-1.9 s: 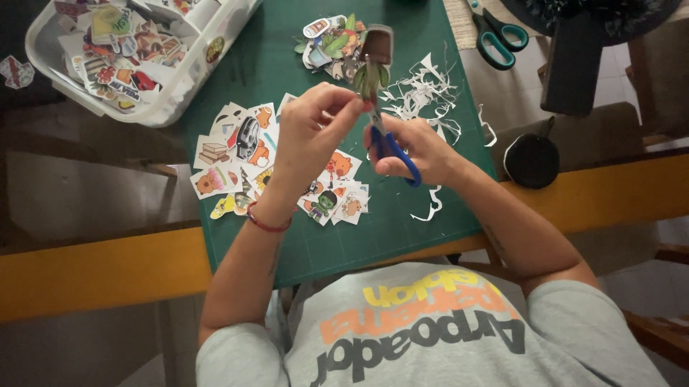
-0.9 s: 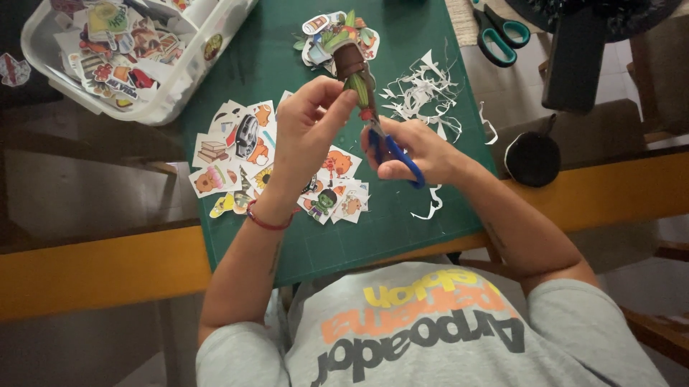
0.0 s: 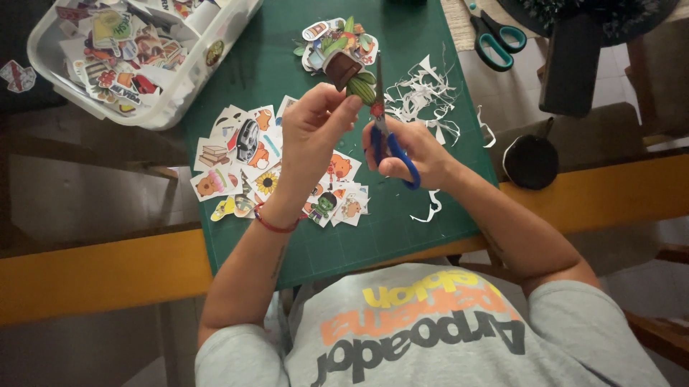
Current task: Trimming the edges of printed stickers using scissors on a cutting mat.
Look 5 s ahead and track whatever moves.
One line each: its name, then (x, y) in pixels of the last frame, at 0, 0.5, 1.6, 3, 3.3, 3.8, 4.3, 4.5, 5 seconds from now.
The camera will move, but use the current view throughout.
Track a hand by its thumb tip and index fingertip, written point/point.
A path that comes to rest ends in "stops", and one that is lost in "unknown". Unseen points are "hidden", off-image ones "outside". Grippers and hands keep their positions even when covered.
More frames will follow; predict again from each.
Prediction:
potted cactus sticker: (355, 80) (354, 80) (355, 84) (358, 89) (348, 89) (278, 59) (329, 77) (339, 87) (348, 96)
left hand: (359, 100)/(363, 107) (357, 97)/(361, 105) (356, 101)/(360, 108) (357, 103)/(360, 112) (346, 95)/(350, 106) (281, 71)/(290, 83) (329, 85)/(336, 101) (339, 93)/(342, 103) (346, 101)/(349, 110)
right hand: (376, 172)/(363, 150) (374, 172)/(366, 152) (370, 171)/(370, 152) (372, 167)/(373, 148) (365, 178)/(367, 155) (372, 155)/(370, 148) (362, 168)/(370, 148) (359, 176)/(373, 154) (361, 176)/(371, 159)

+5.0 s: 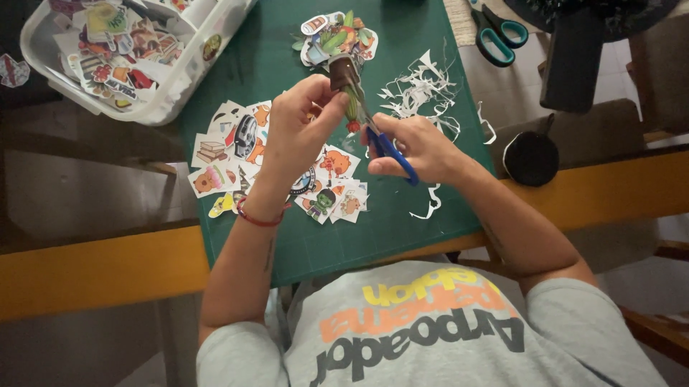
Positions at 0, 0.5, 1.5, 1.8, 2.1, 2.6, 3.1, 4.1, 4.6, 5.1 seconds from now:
blue-handled scissors: (372, 126) (374, 128) (374, 125) (374, 126) (375, 127) (377, 126) (401, 101) (426, 94) (426, 96) (418, 106)
potted cactus sticker: (348, 90) (346, 90) (349, 92) (353, 94) (354, 97) (354, 94) (334, 73) (377, 108) (380, 116) (377, 120)
left hand: (346, 95)/(348, 105) (346, 97)/(349, 106) (348, 96)/(352, 109) (349, 97)/(354, 108) (349, 100)/(353, 110) (349, 97)/(353, 111) (336, 85)/(343, 90) (377, 116)/(381, 112) (379, 121)/(386, 119) (379, 121)/(385, 122)
right hand: (360, 172)/(371, 154) (364, 169)/(374, 155) (365, 167)/(374, 156) (365, 167)/(371, 154) (364, 165)/(371, 152) (364, 168)/(370, 152) (378, 125)/(378, 111) (387, 123)/(398, 97) stops

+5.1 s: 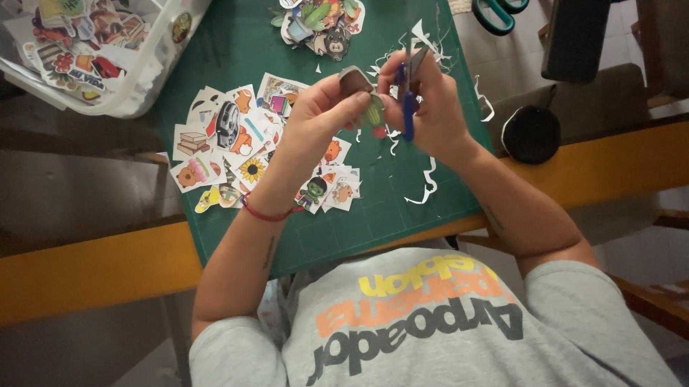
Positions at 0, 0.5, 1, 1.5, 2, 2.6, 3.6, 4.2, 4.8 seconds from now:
blue-handled scissors: (408, 80) (417, 51) (415, 64) (371, 98) (378, 101) (381, 99) (381, 99) (379, 98) (371, 101)
potted cactus sticker: (364, 98) (349, 83) (340, 76) (337, 67) (355, 80) (360, 79) (362, 79) (351, 74) (334, 66)
left hand: (366, 99)/(373, 99) (351, 81)/(358, 84) (339, 74)/(355, 81) (331, 65)/(354, 88) (359, 82)/(360, 100) (360, 81)/(372, 102) (359, 82)/(373, 104) (347, 76)/(360, 87) (331, 65)/(344, 82)
right hand: (375, 102)/(388, 73) (395, 65)/(406, 48) (378, 86)/(399, 49) (350, 144)/(363, 113) (353, 139)/(367, 122) (356, 140)/(368, 121) (361, 140)/(365, 119) (361, 135)/(363, 126) (358, 143)/(361, 125)

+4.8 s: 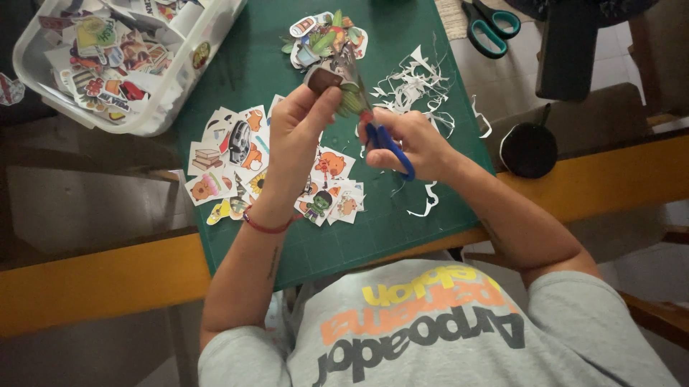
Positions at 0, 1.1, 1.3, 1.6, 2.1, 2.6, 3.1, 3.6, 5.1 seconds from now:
potted cactus sticker: (338, 90) (333, 85) (335, 83) (339, 91) (337, 90) (334, 89) (336, 97) (337, 96) (352, 102)
left hand: (336, 90)/(347, 105) (325, 87)/(335, 100) (331, 86)/(339, 100) (332, 91)/(338, 105) (333, 89)/(339, 101) (328, 87)/(336, 98) (329, 90)/(335, 100) (336, 91)/(340, 102) (346, 102)/(354, 111)

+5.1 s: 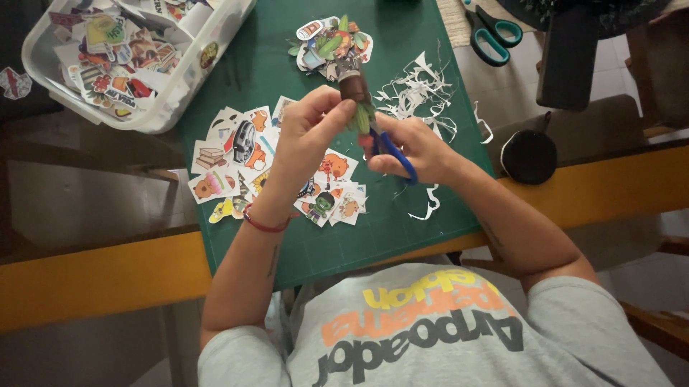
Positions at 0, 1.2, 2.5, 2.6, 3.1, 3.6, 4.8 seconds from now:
potted cactus sticker: (358, 104) (372, 109) (373, 103) (373, 103) (373, 101) (354, 106) (343, 110)
left hand: (353, 104)/(360, 114) (358, 108)/(363, 125) (359, 106)/(364, 126) (358, 106)/(364, 125) (349, 104)/(359, 117) (338, 89)/(347, 98) (342, 87)/(346, 95)

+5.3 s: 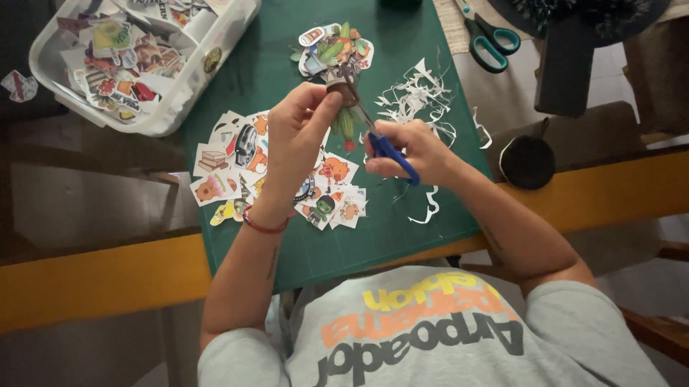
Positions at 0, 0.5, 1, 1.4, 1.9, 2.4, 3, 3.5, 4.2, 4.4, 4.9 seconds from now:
potted cactus sticker: (343, 111) (348, 115) (353, 116) (354, 116) (356, 119) (355, 119) (353, 121) (346, 120) stops
left hand: (342, 95)/(349, 102) (340, 99)/(347, 107) (345, 102)/(353, 108) (344, 101)/(351, 109) (348, 105)/(353, 116) (349, 104)/(354, 115) (351, 104)/(357, 109) (349, 100)/(356, 105) stops

